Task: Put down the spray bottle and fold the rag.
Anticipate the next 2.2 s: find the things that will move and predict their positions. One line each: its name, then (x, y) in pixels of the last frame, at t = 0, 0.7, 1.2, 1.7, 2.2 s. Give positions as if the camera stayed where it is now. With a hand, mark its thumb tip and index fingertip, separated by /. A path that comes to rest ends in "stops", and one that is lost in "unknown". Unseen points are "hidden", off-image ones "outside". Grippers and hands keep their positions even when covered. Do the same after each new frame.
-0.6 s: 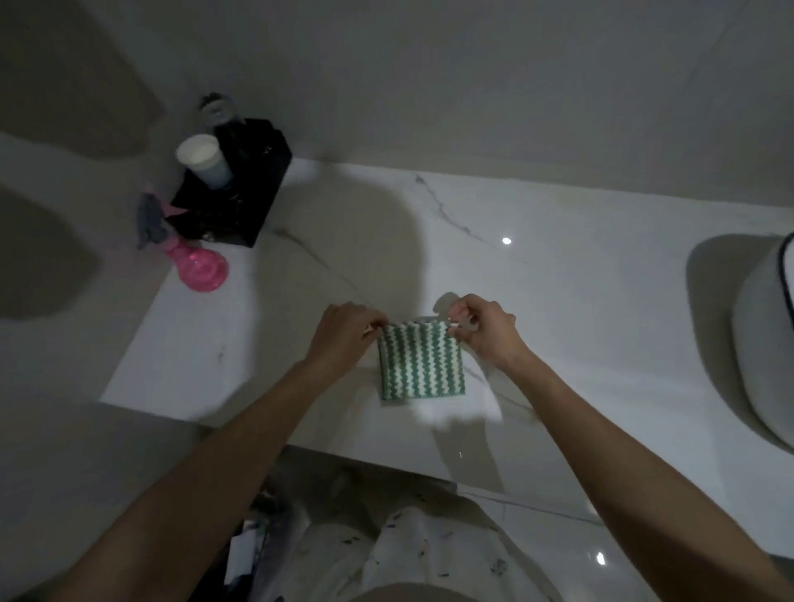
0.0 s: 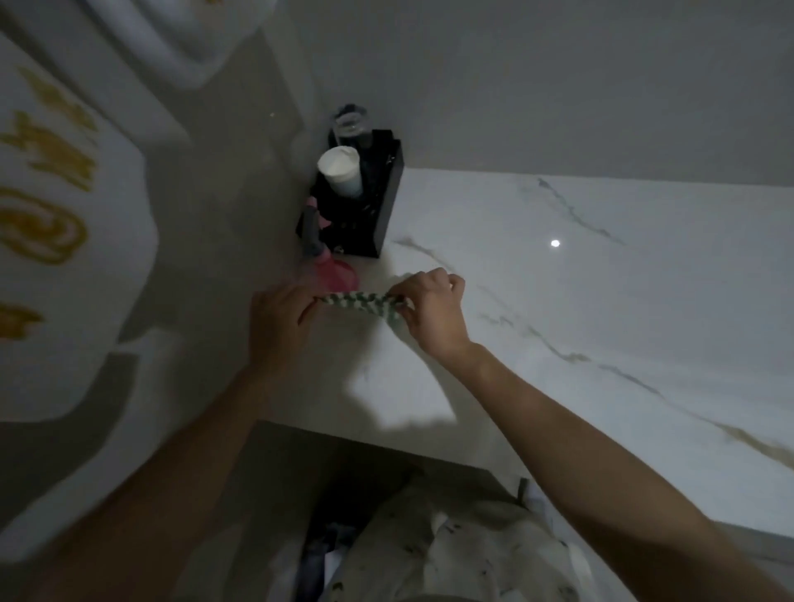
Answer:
green and white striped rag: (360, 303) (332, 383) (330, 388) (332, 387) (325, 384)
left hand: (317, 302)/(315, 296) (284, 425)/(292, 422) (301, 385)/(299, 362) (299, 369)/(312, 347) (294, 351)/(300, 346)
right hand: (403, 305)/(392, 298) (359, 434)/(351, 422) (353, 384)/(354, 364) (360, 365)/(378, 343) (360, 348)/(360, 333)

